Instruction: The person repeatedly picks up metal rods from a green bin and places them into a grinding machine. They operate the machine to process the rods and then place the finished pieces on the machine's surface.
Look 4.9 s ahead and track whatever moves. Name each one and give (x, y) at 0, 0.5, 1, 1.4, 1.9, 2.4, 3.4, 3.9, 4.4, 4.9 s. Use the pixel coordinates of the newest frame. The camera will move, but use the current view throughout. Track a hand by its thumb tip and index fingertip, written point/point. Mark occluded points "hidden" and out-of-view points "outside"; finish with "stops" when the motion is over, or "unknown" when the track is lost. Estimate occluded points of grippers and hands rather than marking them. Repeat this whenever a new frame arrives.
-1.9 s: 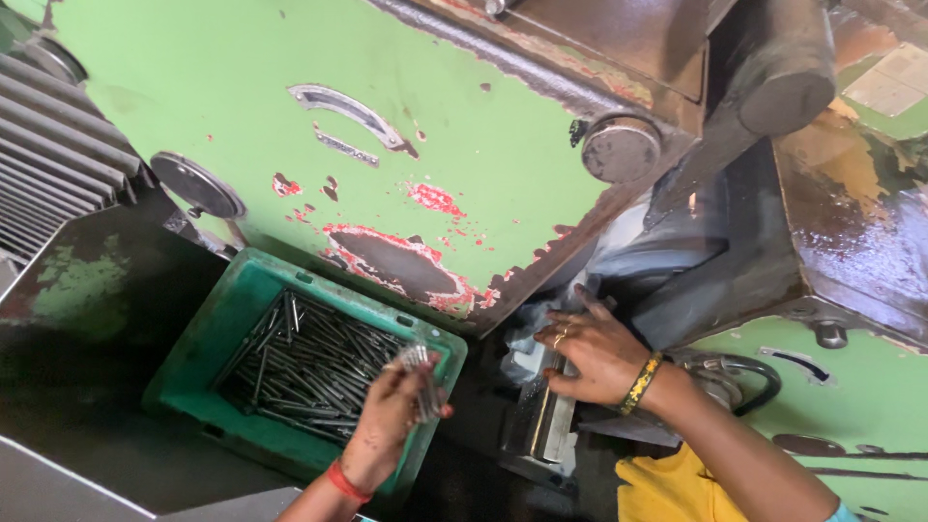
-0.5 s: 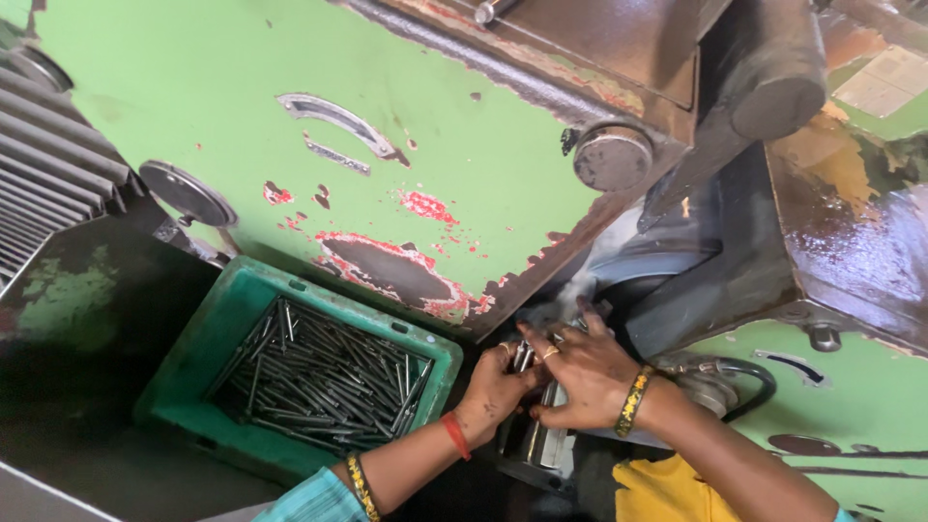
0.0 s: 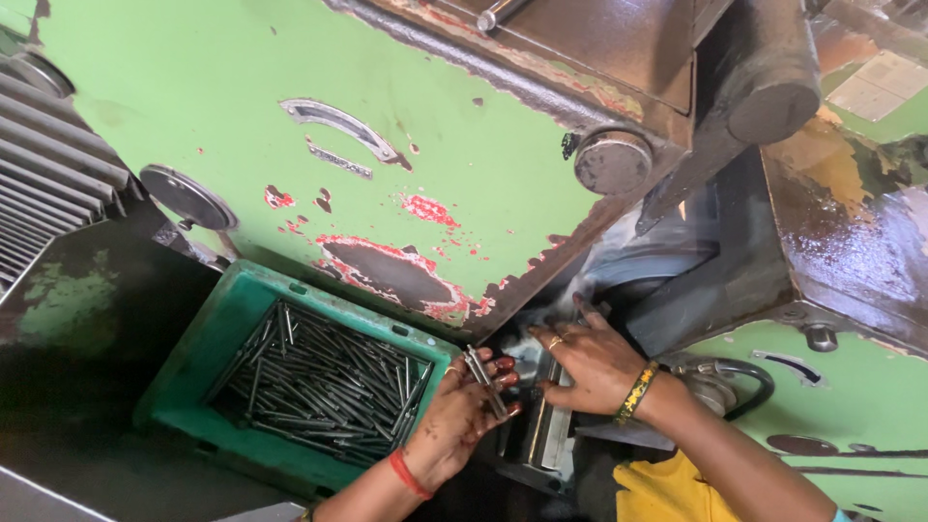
small bunch of steel rods: (487, 384) (508, 414) (517, 402) (512, 391) (514, 381) (505, 396) (537, 409) (547, 407) hidden hidden
left hand: (487, 387)/(489, 354) (517, 408)/(524, 399) (546, 411)/(533, 407) (549, 387)/(538, 378) (530, 368)/(527, 345) (505, 388)/(512, 364) (536, 398)/(541, 386) (538, 420)/(545, 388) (537, 382)/(517, 345) (382, 328)/(368, 313)
right hand: (546, 388)/(536, 323) (550, 372)/(536, 324) (554, 356)/(535, 327) (546, 355)/(529, 317) (545, 404)/(528, 327) (546, 382)/(534, 330) (553, 355)/(537, 336) (556, 349)/(538, 331) (545, 414)/(531, 325) (552, 388)/(547, 342)

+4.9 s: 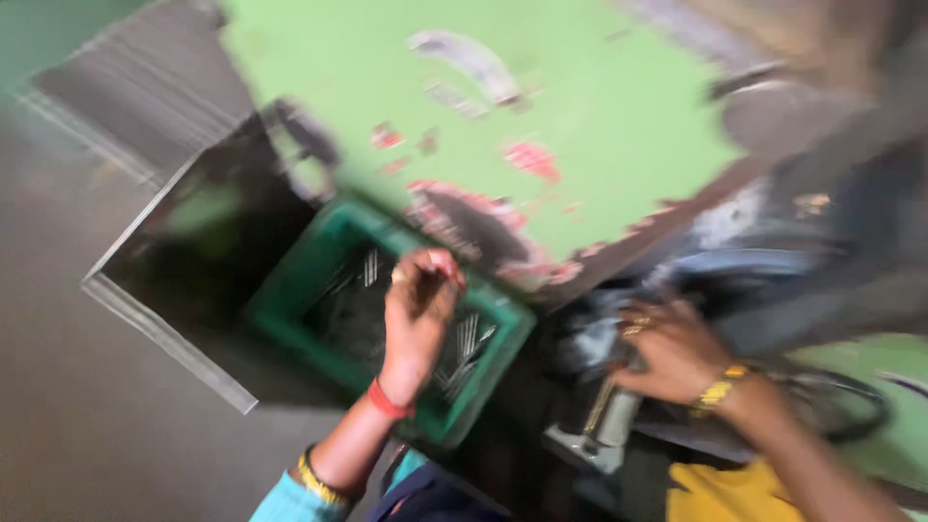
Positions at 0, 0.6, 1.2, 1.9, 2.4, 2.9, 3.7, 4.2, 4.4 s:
left hand: (458, 285)/(448, 268) (409, 322)/(402, 308) (436, 313)/(360, 314) (410, 319)/(372, 299) (408, 301)/(381, 278) (419, 301)/(399, 291) (468, 316)/(464, 308) (468, 322)/(466, 322) (447, 295)/(450, 293)
right hand: (616, 379)/(618, 331) (632, 348)/(626, 314) (615, 332)/(614, 306) (605, 344)/(605, 324) (604, 336)/(602, 312) (603, 328)/(605, 310) (617, 328)/(612, 309) (616, 336)/(611, 316) (616, 339)/(610, 318)

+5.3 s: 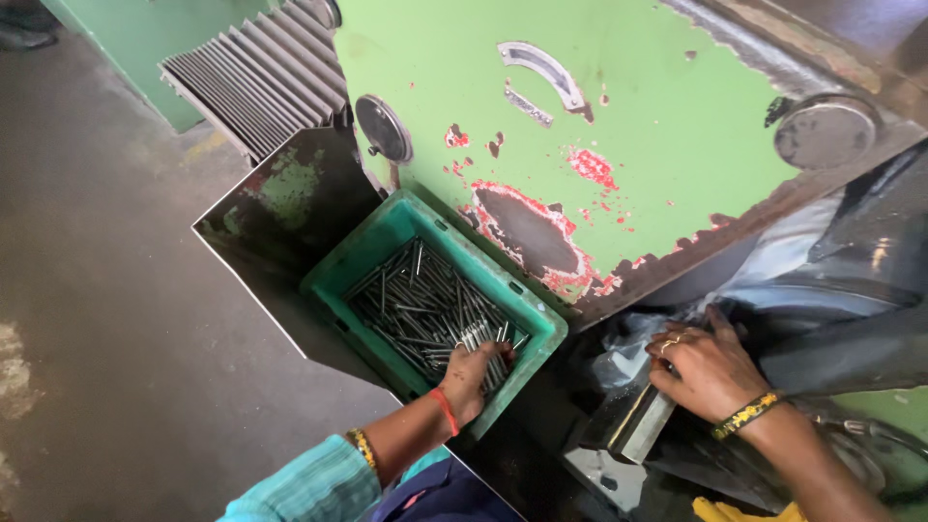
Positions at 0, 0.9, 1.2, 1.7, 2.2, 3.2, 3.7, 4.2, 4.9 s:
large bunch of steel rods: (486, 352) (605, 401) (633, 378) (615, 367) (591, 386) (611, 386) (612, 375) (607, 382) (612, 398)
left hand: (500, 342)/(508, 346) (636, 421)/(630, 407) (660, 401)/(650, 386) (640, 365)/(634, 361) (610, 379)/(615, 387) (646, 407)/(643, 392) (640, 370)/(640, 379) (636, 380)/(637, 388) (647, 410)/(639, 412)
right hand: (656, 374)/(651, 353) (662, 372)/(647, 356) (635, 433)/(651, 324) (675, 421)/(672, 360) (652, 398)/(655, 369) (651, 387)/(644, 336) (642, 422)/(658, 331) (661, 407)/(663, 340) (670, 389)/(658, 344)

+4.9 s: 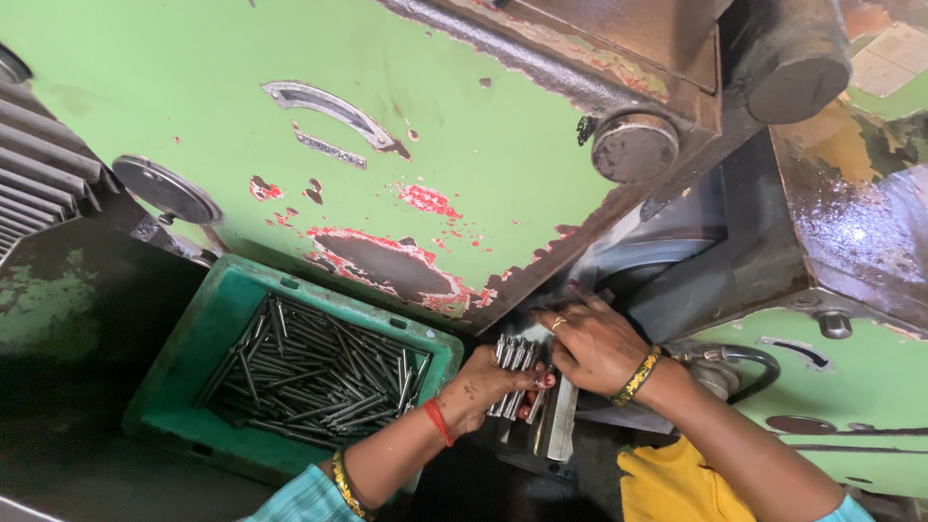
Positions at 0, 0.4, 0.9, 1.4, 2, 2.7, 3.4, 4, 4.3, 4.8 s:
large bunch of steel rods: (515, 377) (519, 372) (515, 362) (510, 364) (517, 374) (517, 371) (500, 361) (508, 374) stops
left hand: (547, 377)/(541, 380) (557, 377)/(544, 368) (533, 346)/(532, 344) (526, 350)/(531, 357) (541, 365)/(544, 369) (556, 373)/(540, 367) (513, 342)/(515, 338) (523, 354)/(527, 362) (535, 367)/(533, 367) (551, 376)/(539, 368)
right hand: (559, 350)/(538, 312) (553, 355)/(529, 306) (545, 396)/(532, 314) (552, 377)/(538, 315) (557, 356)/(537, 319) (550, 348)/(529, 306) (546, 382)/(537, 292) (552, 360)/(537, 294) (558, 351)/(537, 299) (557, 355)/(529, 297)

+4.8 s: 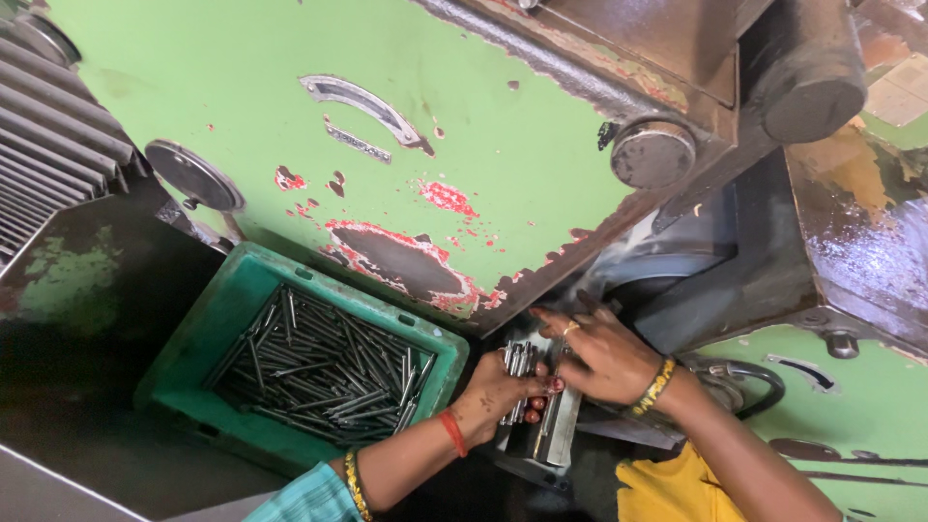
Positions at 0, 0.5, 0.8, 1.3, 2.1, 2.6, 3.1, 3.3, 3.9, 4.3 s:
large bunch of steel rods: (518, 381) (516, 372) (514, 372) (516, 379) (342, 349) (465, 387) (517, 388) (515, 382) (456, 314) outside
left hand: (554, 386)/(543, 377) (539, 355)/(538, 358) (533, 354)/(538, 360) (541, 362)/(543, 365) (348, 316)/(359, 319) (483, 371)/(492, 360) (534, 378)/(536, 373) (546, 382)/(536, 374) (482, 296)/(491, 281) outside
right hand: (561, 365)/(538, 306) (542, 400)/(539, 298) (553, 383)/(547, 294) (560, 368)/(548, 289) (562, 351)/(546, 307) (564, 347)/(539, 297) (565, 340)/(535, 297) (569, 341)/(537, 301) (552, 332)/(532, 305) (521, 301)/(505, 279)

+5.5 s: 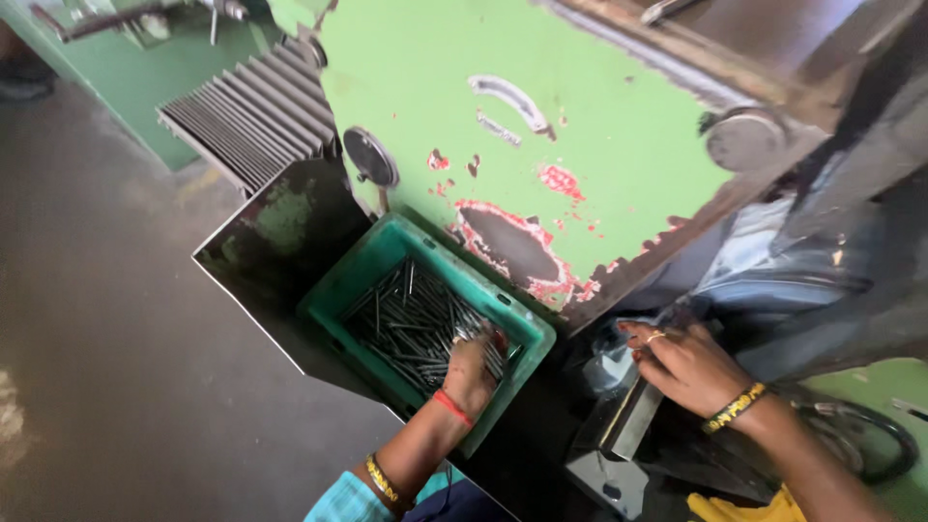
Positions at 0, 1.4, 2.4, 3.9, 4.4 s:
large bunch of steel rods: (478, 345) (614, 384) (477, 356) hidden hidden
left hand: (488, 322)/(490, 320) (637, 408)/(625, 396) (484, 353)/(488, 356) unknown
right hand: (640, 364)/(622, 323) (626, 425)/(636, 321) (638, 400)/(640, 373) (569, 376)/(572, 351) (579, 360)/(574, 345)

